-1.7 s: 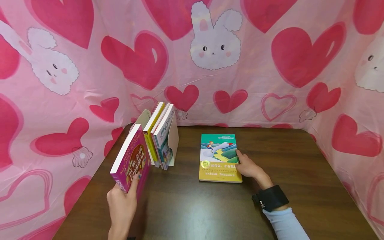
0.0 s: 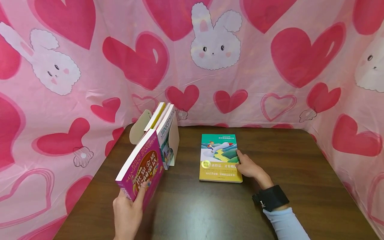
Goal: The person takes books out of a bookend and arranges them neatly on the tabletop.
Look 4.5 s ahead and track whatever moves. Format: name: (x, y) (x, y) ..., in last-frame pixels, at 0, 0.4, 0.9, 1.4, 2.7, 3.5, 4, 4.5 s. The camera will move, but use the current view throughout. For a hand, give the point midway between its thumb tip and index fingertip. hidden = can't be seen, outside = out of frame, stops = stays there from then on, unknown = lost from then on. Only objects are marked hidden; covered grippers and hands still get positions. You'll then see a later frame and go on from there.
magenta book: (142, 171) (146, 169) (153, 166) (156, 163) (165, 158) (170, 158) stops
left hand: (139, 182) (143, 180) (150, 176) (153, 174) (161, 165) (165, 163) (163, 160) (159, 157)
right hand: (237, 160) (237, 160) (237, 160) (237, 160) (213, 146) (187, 150) stops

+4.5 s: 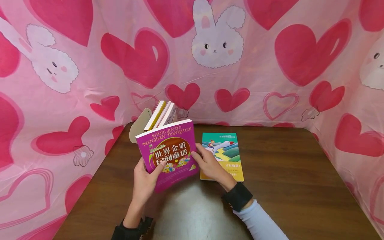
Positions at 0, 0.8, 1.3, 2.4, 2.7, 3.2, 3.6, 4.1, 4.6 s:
magenta book: (169, 155) (171, 158) (174, 156) (185, 153) (187, 153) (192, 152) (196, 151) (200, 151) (204, 150)
left hand: (159, 158) (153, 162) (155, 163) (164, 156) (166, 155) (171, 154) (175, 152) (179, 149) (184, 149)
right hand: (189, 151) (191, 153) (194, 151) (203, 150) (204, 151) (208, 152) (212, 152) (215, 150) (219, 150)

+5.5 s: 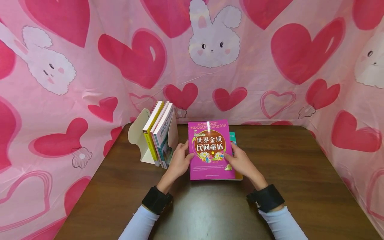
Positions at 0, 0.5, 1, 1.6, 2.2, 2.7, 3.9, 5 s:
magenta book: (211, 149) (215, 149) (218, 150) (219, 151) (220, 153) stops
left hand: (190, 147) (196, 146) (200, 146) (203, 149) (205, 153) (204, 153) (205, 153) (204, 156)
right hand: (225, 149) (229, 151) (232, 151) (233, 153) (233, 154) (233, 155) (235, 156) (236, 156)

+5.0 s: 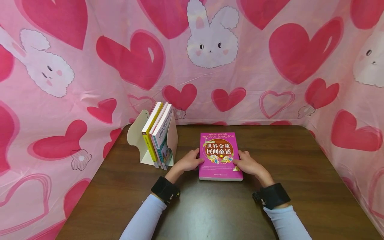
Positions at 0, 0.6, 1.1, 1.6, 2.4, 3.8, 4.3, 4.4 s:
left hand: (204, 157) (197, 160) (187, 163) (176, 168) (150, 160) (152, 149) (150, 152) (150, 153)

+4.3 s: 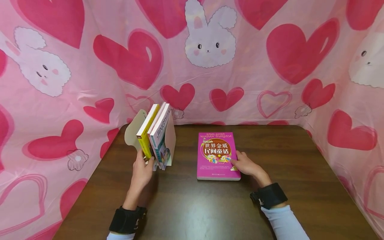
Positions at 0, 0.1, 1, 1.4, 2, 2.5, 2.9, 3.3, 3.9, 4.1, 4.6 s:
yellow book: (148, 135) (148, 136) (146, 140) (145, 141) (144, 142) (143, 143) (141, 145) (140, 147) (136, 150) (135, 150) (133, 154)
left hand: (148, 152) (148, 153) (148, 154) (148, 150) (146, 148) (144, 150) (142, 151) (141, 153) (137, 156) (135, 156) (132, 159)

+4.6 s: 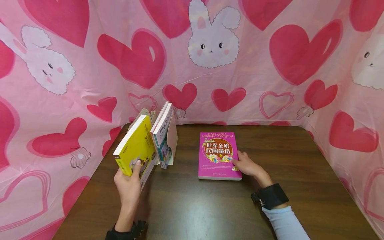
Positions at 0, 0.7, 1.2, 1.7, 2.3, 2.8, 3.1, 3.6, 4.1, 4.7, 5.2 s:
yellow book: (136, 152) (134, 158) (133, 160) (131, 165) (132, 168) (133, 169) (135, 169) (140, 168) (145, 167) (150, 163) (153, 162)
left hand: (134, 158) (131, 164) (129, 166) (127, 169) (127, 171) (128, 172) (129, 171) (133, 170) (137, 168) (141, 163) (143, 160)

